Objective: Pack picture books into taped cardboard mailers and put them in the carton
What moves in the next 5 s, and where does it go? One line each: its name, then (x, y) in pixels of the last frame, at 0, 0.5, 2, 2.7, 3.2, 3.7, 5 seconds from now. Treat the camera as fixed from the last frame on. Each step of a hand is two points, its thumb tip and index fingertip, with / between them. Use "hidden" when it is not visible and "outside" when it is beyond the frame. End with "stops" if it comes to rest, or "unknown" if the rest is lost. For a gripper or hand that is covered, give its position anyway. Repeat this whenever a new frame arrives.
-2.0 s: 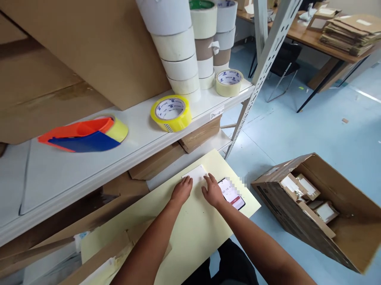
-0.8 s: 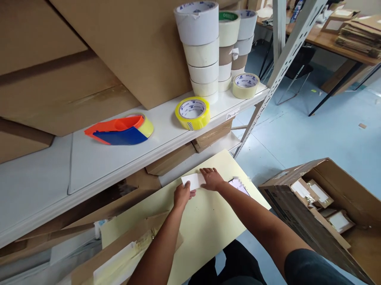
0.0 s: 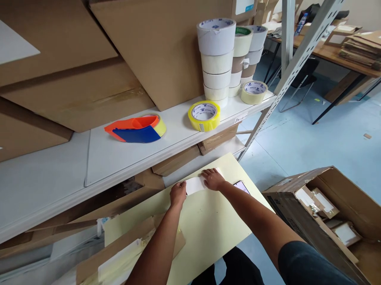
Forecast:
white adhesive label: (194, 185) (193, 191) outside outside outside outside outside
taped cardboard mailer: (128, 255) (128, 255) (149, 262) (150, 268) stops
left hand: (185, 182)/(188, 187) (187, 191)/(188, 194) (162, 251)/(156, 231) outside outside outside outside
right hand: (205, 181)/(200, 173) (199, 176)/(201, 167) outside outside outside outside outside

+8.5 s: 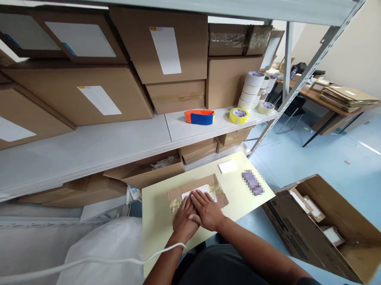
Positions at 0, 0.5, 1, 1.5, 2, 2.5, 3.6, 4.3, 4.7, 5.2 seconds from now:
white adhesive label: (195, 192) (194, 196) (193, 195) (193, 195) (188, 198) (214, 207) (301, 236) (338, 218) (344, 223) (344, 223)
taped cardboard mailer: (197, 198) (197, 198) (197, 198) (190, 200) (190, 202) (228, 210) (312, 236) (340, 217) (342, 223) (342, 223)
left hand: (197, 210)/(200, 194) (200, 217)/(194, 195) (194, 219)/(188, 198) (183, 200)/(168, 193) (184, 205)/(176, 203) (240, 211)/(224, 203) (352, 220)/(333, 212) unknown
right hand: (191, 216)/(190, 196) (195, 214)/(194, 194) (196, 217)/(197, 196) (205, 195)/(216, 180) (208, 201)/(219, 186) (268, 220)/(272, 201) outside outside unknown

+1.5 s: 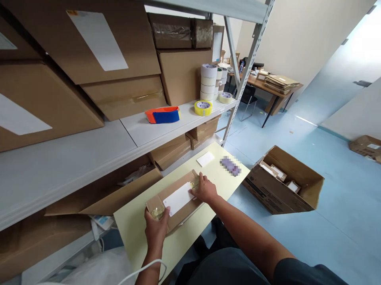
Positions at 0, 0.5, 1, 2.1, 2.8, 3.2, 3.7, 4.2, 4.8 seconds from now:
white adhesive label: (179, 199) (174, 203) (203, 201) (275, 195) (294, 173) (299, 176) stops
taped cardboard mailer: (176, 202) (176, 204) (211, 198) (276, 194) (291, 173) (294, 178) stops
left hand: (167, 204)/(149, 204) (170, 208)/(161, 211) (224, 191)/(209, 190) (300, 168)/(289, 168) unknown
right hand: (190, 191)/(198, 174) (194, 195)/(201, 178) (247, 190)/(248, 175) (329, 193)/(334, 192) (344, 172)/(350, 174) unknown

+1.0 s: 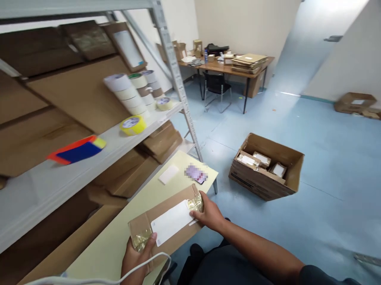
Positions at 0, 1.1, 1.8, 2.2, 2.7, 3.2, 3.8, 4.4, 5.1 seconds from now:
white adhesive label: (173, 222) (254, 190) (274, 158) (280, 159) stops
taped cardboard mailer: (168, 224) (253, 189) (271, 158) (278, 161) stops
left hand: (155, 229)/(146, 228) (257, 165)/(251, 164) unknown
right hand: (192, 214)/(198, 190) (291, 186)/(299, 181) (313, 151)/(321, 150) unknown

